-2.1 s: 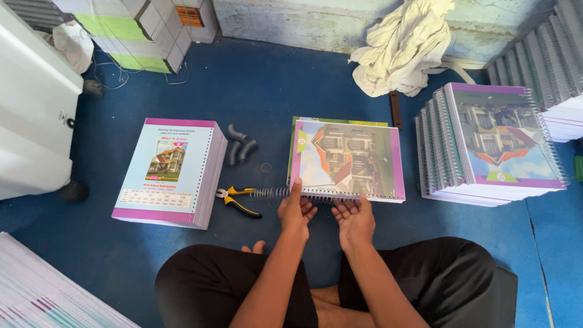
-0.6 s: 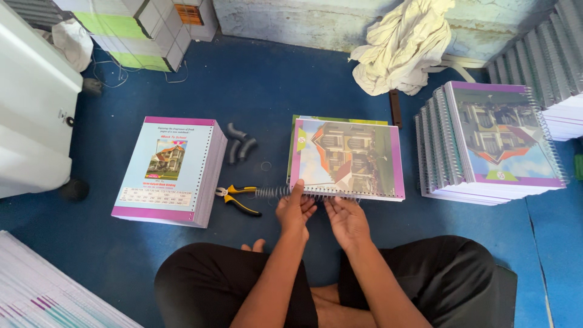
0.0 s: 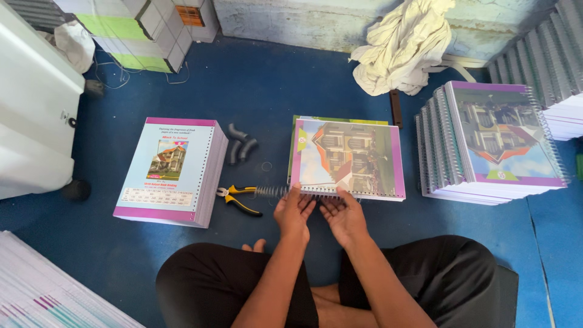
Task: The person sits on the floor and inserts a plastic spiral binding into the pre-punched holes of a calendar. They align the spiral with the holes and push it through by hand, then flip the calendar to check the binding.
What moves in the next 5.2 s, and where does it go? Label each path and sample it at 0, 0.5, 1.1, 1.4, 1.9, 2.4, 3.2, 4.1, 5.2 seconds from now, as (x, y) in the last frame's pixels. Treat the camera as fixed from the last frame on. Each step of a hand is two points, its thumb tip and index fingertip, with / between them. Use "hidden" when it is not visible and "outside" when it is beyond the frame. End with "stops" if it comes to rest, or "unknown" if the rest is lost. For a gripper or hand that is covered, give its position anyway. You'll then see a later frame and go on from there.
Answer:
left hand: (297, 187)/(298, 190) (292, 183)/(301, 186) (304, 183)/(303, 191) (313, 190)/(311, 186) (307, 187)/(311, 191) (299, 184)/(298, 193) (307, 184)/(307, 194) (298, 184)/(306, 187) (306, 187)/(306, 191)
right hand: (340, 191)/(336, 192) (363, 189)/(349, 186) (340, 198)/(344, 188) (347, 185)/(340, 193) (338, 194)/(343, 191) (338, 196)/(338, 192) (366, 191)/(354, 190) (346, 193)/(345, 194) (354, 187)/(344, 192)

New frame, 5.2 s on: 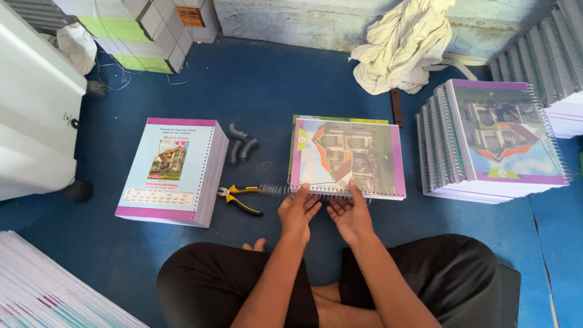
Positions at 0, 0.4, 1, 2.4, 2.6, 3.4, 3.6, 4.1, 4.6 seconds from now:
right hand: (353, 187)/(343, 192) (343, 191)/(343, 194) (341, 195)/(340, 194) (351, 196)/(352, 188) (352, 189)/(350, 194) (350, 187)/(346, 195) (355, 184)/(342, 194) (343, 192)/(340, 192) (338, 195)/(339, 189)

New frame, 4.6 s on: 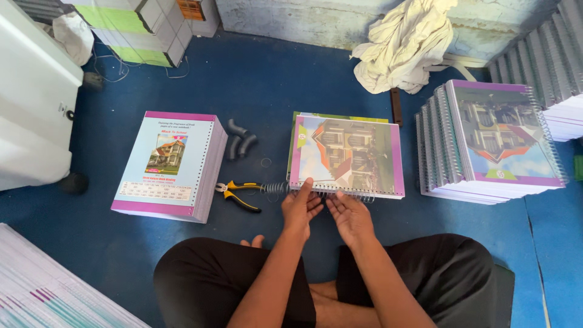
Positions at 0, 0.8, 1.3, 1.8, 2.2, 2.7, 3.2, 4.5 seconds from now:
right hand: (341, 192)/(341, 187) (378, 192)/(362, 189) (377, 182)/(357, 193) (371, 187)/(360, 188) (376, 181)/(357, 193) (353, 190)/(353, 192) (341, 193)/(342, 187) (345, 185)/(337, 187)

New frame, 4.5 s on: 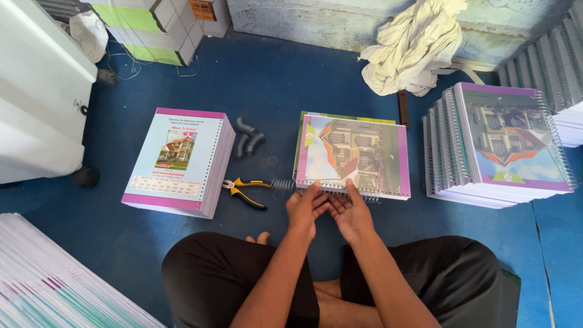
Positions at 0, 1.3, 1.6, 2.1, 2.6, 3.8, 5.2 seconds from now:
left hand: (316, 184)/(314, 188) (306, 185)/(306, 184) (304, 176)/(306, 189) (303, 180)/(308, 180) (311, 176)/(309, 188) (315, 183)/(314, 185) (302, 184)/(308, 179)
right hand: (350, 184)/(342, 187) (361, 180)/(351, 190) (387, 190)/(372, 187) (386, 182)/(368, 197) (382, 187)/(369, 188) (377, 180)/(357, 197) (358, 181)/(353, 193)

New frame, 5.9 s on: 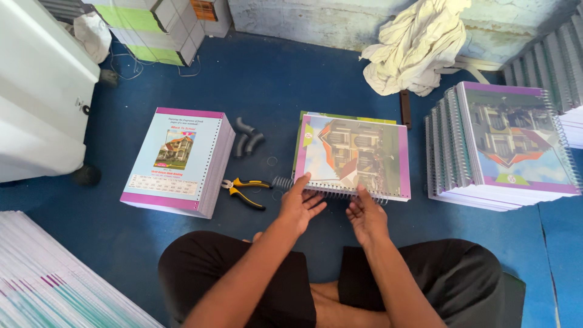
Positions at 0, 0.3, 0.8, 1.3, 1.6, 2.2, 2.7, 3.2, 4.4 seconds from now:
left hand: (307, 178)/(310, 181) (310, 188)/(306, 186) (316, 189)/(314, 197) (316, 190)/(314, 188) (311, 187)/(311, 188) (312, 183)/(315, 188) (326, 187)/(322, 192) (338, 198)/(331, 190) (304, 182)/(312, 185)
right hand: (361, 187)/(359, 194) (370, 187)/(359, 189) (370, 198)/(365, 201) (385, 196)/(374, 192) (382, 191)/(368, 199) (367, 198)/(368, 192) (362, 201)/(363, 192) (369, 192)/(357, 196) (364, 196)/(362, 196)

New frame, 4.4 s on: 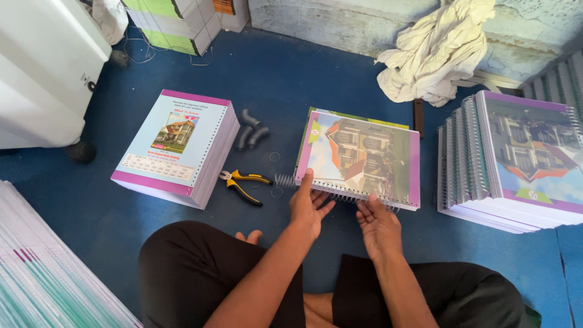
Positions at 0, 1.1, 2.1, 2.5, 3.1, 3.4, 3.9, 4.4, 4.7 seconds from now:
left hand: (309, 175)/(318, 181) (314, 175)/(314, 187) (311, 172)/(311, 186) (330, 184)/(327, 187) (327, 188)/(325, 185) (326, 179)/(322, 190) (313, 181)/(313, 184) (320, 181)/(320, 179) (326, 182)/(323, 187)
right hand: (374, 196)/(371, 198) (396, 196)/(378, 197) (399, 198)/(380, 199) (394, 195)/(377, 195) (380, 190)/(368, 201) (360, 201)/(365, 194) (375, 191)/(362, 200) (379, 194)/(376, 197) (401, 196)/(382, 196)

